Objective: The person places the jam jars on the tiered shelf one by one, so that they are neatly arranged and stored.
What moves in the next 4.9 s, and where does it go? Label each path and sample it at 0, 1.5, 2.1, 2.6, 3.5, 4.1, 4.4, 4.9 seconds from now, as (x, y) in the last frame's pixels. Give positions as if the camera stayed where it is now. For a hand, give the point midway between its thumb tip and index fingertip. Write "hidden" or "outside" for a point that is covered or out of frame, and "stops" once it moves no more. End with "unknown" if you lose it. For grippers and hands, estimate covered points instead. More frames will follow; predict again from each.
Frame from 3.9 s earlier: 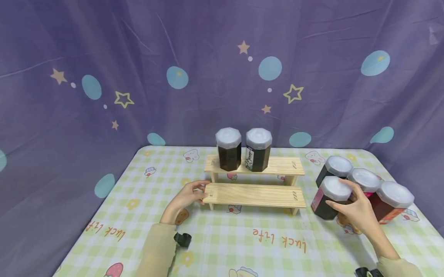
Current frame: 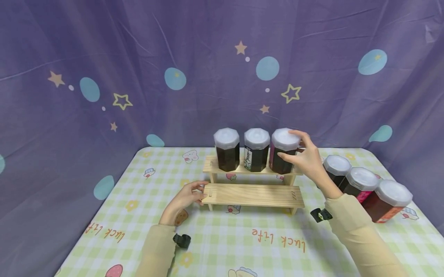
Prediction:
right hand: (280, 143) (280, 142) (289, 144) (296, 152) (317, 168) (335, 176) (344, 179) (359, 184)

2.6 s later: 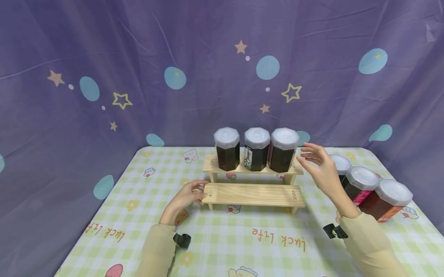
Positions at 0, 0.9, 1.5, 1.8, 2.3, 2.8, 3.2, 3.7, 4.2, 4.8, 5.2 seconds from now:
right hand: (296, 151) (318, 167) (335, 175) (345, 179) (360, 183) (373, 187) (378, 189) (386, 192) (387, 193) (382, 192) (382, 191)

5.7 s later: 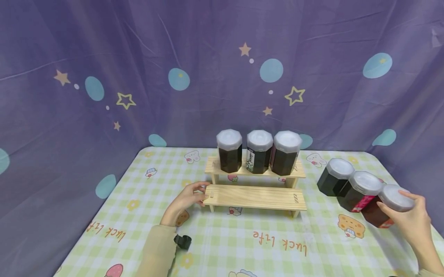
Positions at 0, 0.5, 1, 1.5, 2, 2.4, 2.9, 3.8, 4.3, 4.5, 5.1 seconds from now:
red jam jar with orange label: (388, 206) (387, 207) (387, 212) (372, 207) (351, 200) (333, 194) (310, 189) (278, 185) (265, 184) (260, 183) (247, 182)
right hand: (387, 196) (387, 197) (387, 203) (371, 197) (350, 191) (331, 188) (307, 182) (272, 179) (258, 178) (253, 178) (239, 177)

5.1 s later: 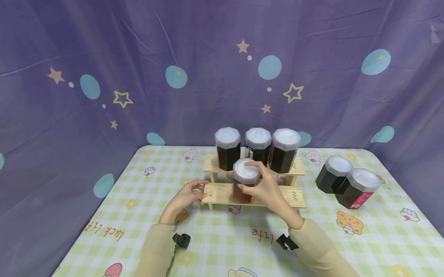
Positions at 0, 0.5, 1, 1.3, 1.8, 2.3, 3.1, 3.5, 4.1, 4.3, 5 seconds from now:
red jam jar with orange label: (246, 181) (236, 181) (229, 181) (228, 182) stops
right hand: (238, 175) (228, 175) (220, 176) (219, 176) (218, 177) (216, 176) (216, 176) (223, 176) (243, 177) (254, 177) (290, 178)

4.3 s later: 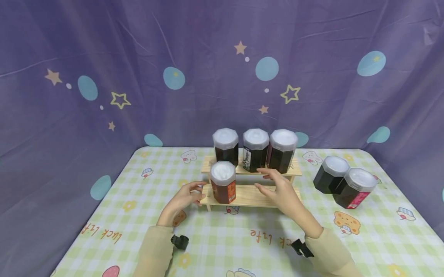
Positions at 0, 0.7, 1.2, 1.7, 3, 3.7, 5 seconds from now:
right hand: (252, 178) (287, 178) (305, 176) (320, 176) (347, 178) stops

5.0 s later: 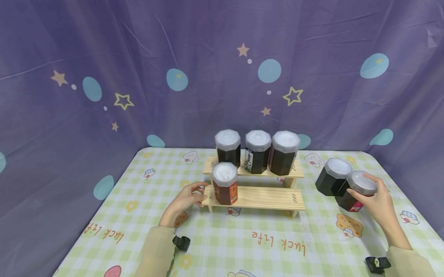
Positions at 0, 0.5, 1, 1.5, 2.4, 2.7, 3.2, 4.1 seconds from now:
dark jam jar with bright pink label: (357, 192) (356, 192) (355, 195) (353, 197) (338, 192) (328, 190) (305, 186) (279, 185)
right hand: (353, 181) (353, 182) (351, 185) (349, 186) (334, 182) (323, 181) (301, 178) (271, 177)

